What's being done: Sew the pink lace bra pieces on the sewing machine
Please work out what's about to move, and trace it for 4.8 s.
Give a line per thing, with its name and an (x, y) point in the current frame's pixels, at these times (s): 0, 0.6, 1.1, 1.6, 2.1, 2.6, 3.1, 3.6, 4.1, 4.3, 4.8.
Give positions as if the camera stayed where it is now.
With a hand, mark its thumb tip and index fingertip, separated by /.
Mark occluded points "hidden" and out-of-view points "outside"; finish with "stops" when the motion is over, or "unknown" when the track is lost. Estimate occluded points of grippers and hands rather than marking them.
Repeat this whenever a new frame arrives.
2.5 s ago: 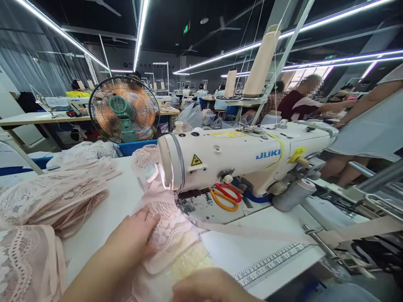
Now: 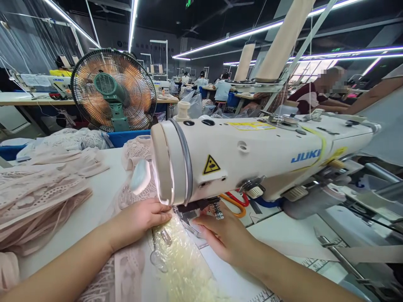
pink lace bra piece: (129, 235) (125, 239) (118, 260) (139, 268) (156, 275) (159, 266) (158, 258) (157, 258) (157, 255) stops
left hand: (170, 214)/(174, 211) (162, 201)/(167, 201) (110, 291)/(146, 281) (164, 219)/(150, 238) (155, 232)/(164, 227) (155, 225)/(165, 222) (176, 242)/(177, 236) (177, 237)/(179, 236) (178, 226)/(175, 227) (176, 226)/(175, 229) (178, 223)/(175, 226)
right hand: (205, 223)/(195, 226) (203, 224)/(194, 228) (203, 286)/(197, 289) outside/(136, 299) (195, 289)/(179, 258) (194, 279)/(181, 248) (193, 279)/(180, 242) (191, 276)/(183, 252) (195, 261)/(187, 248) (193, 260)/(184, 242) (191, 256)/(184, 237)

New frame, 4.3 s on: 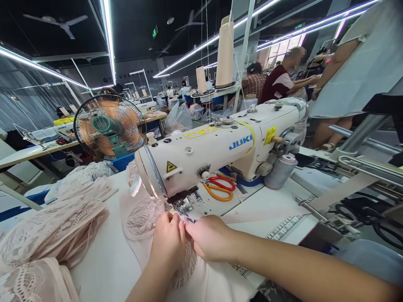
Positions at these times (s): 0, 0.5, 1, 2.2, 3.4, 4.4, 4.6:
pink lace bra piece: (169, 245) (169, 244) (170, 243) (173, 247) (172, 251) (176, 250) (177, 248)
left hand: (179, 220)/(180, 223) (180, 217)/(180, 222) (180, 216)/(180, 220) (167, 224)/(165, 233) (182, 247)/(177, 218) (185, 272)/(171, 226) (183, 269)/(169, 225)
right hand: (195, 241)/(189, 231) (195, 239)/(188, 228) (195, 240)/(187, 227) (198, 236)/(194, 231) (196, 237)/(188, 226) (203, 245)/(204, 245) (201, 243)/(202, 243)

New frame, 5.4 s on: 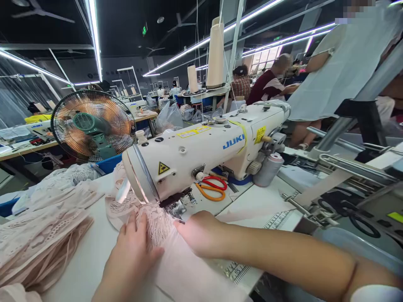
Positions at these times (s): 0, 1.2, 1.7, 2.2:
pink lace bra piece: (167, 245) (164, 251) (167, 241) (164, 234)
left hand: (153, 246)/(142, 214) (145, 214)/(139, 206) (189, 287)/(195, 264) (184, 273)/(193, 260)
right hand: (199, 245)/(179, 225) (203, 247)/(187, 238) (225, 274)/(214, 271) (212, 260)/(208, 259)

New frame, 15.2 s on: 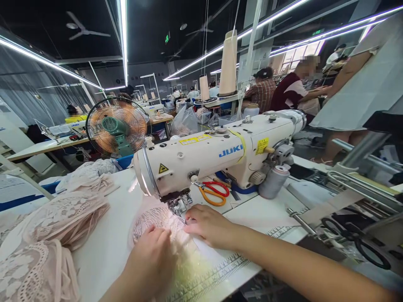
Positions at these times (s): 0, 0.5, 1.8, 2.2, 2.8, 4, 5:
pink lace bra piece: (153, 228) (149, 223) (137, 233) (146, 239) (161, 250) (156, 232) (159, 230)
left hand: (168, 250)/(175, 244) (170, 243)/(181, 237) (159, 205)/(166, 206) unknown
right hand: (195, 234)/(188, 235) (188, 235)/(183, 236) (191, 230)/(180, 225) (187, 235)/(182, 239) (177, 248)/(176, 249) (179, 254)/(181, 250) (178, 244)/(177, 230)

